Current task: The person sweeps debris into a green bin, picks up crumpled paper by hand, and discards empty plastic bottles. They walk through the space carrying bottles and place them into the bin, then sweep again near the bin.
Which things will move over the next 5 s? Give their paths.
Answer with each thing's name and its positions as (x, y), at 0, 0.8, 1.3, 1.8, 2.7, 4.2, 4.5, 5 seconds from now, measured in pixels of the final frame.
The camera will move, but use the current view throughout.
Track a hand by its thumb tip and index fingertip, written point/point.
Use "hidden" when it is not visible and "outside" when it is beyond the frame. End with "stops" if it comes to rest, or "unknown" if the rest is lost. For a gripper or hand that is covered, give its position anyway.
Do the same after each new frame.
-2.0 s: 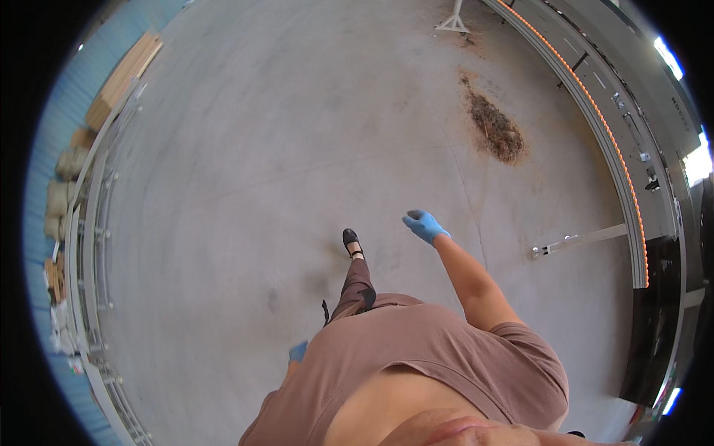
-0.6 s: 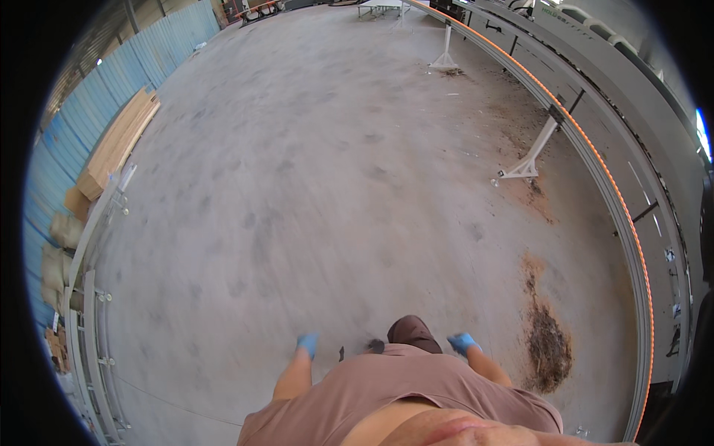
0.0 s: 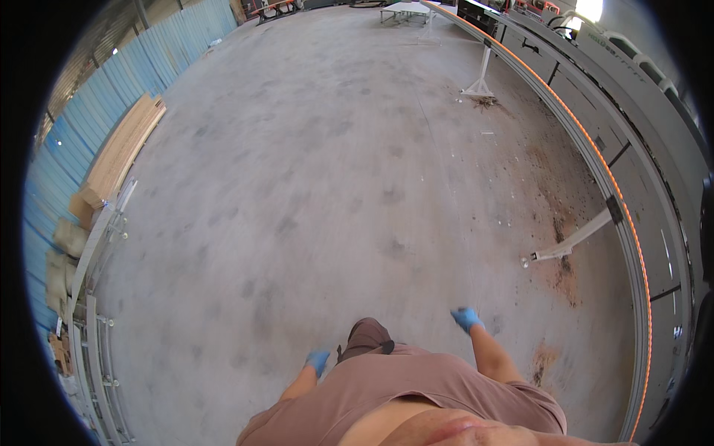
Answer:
left hand: (330, 350)/(329, 354) (339, 128)/(339, 131) (322, 118)/(324, 121) (342, 56)/(342, 58) (335, 38)/(335, 41) (341, 17)/(341, 18) (339, 18)/(339, 19) (349, 6)/(349, 7)
right hand: (450, 314)/(455, 315) (425, 189)/(430, 198) (385, 71)/(389, 75) (396, 84)/(399, 89) (375, 42)/(378, 44) (366, 15)/(368, 17) (362, 7)/(364, 9) (370, 13)/(371, 14)

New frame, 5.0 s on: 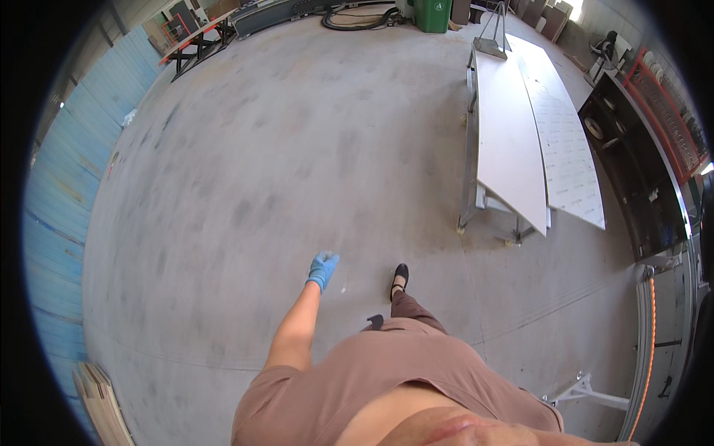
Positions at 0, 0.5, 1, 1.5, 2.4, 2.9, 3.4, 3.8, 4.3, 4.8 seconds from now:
left hand: (336, 259)/(337, 261) (332, 222)/(332, 230) (382, 76)/(380, 80) (382, 68)/(379, 75) (431, 23)/(429, 25) (434, 18)/(432, 21) (459, 9)/(457, 11) (459, 6)/(456, 8) (447, 1)/(444, 2) (440, 2)/(435, 3)
right hand: (458, 357)/(463, 364) (438, 137)/(441, 141) (460, 155)/(463, 162) (448, 51)/(450, 56) (463, 27)/(465, 31) (478, 32)/(478, 34) (487, 28)/(487, 31) (490, 17)/(490, 19) (489, 16)/(490, 18) (481, 13)/(482, 15)

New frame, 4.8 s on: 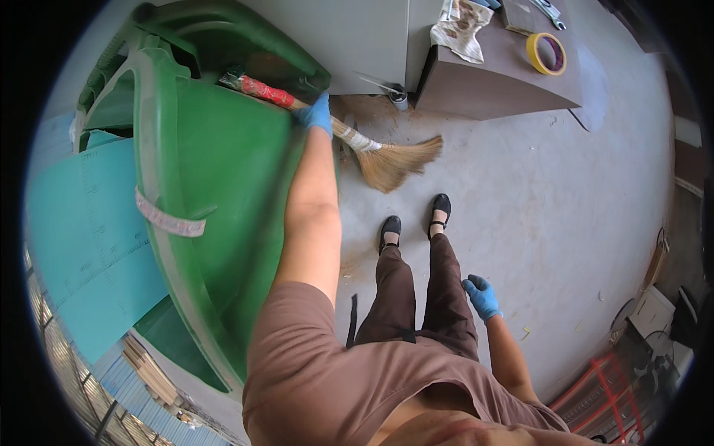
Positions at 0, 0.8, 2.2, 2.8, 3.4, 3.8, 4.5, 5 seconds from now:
straw broom with red-wrapped handle: (340, 130) (344, 126) (423, 163) (424, 199) (440, 200) (442, 209) (467, 176) (443, 198)
left hand: (325, 94)/(298, 106) (326, 95)/(312, 103) (442, 212)/(450, 198) (294, 342)/(236, 349) (233, 327)/(182, 311) (246, 344)/(196, 330) (255, 360)/(216, 353) (251, 366)/(218, 362)
right hand: (466, 283)/(470, 277) (470, 275)/(472, 271) (450, 240)/(436, 244) (449, 264)/(450, 271) (471, 288)/(471, 290) (474, 298)/(475, 301) (516, 274)/(519, 257) (438, 279)/(442, 257)

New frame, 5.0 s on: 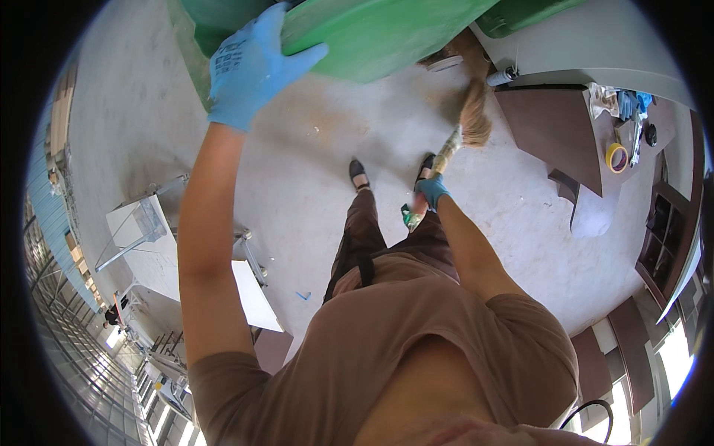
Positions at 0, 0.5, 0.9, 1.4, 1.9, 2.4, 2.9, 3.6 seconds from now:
straw broom with red-wrapped handle: (444, 155) (319, 175) (378, 206) (447, 206) (290, 154) (215, 82) (266, 174) (201, 86)
left hand: (321, 42)/(287, 9) (298, 49)/(279, 15) (236, 203)/(224, 189) (264, 279)/(259, 273) (251, 254)/(250, 250) (196, 213)/(197, 213) (202, 197)/(205, 196) (197, 207)/(200, 208)
right hand: (416, 188)/(429, 178) (315, 218)/(322, 204) (377, 278)/(393, 253) (424, 221)/(423, 225) (266, 178)/(272, 174) (207, 106)/(209, 103) (244, 226)/(263, 212) (194, 104)/(196, 103)

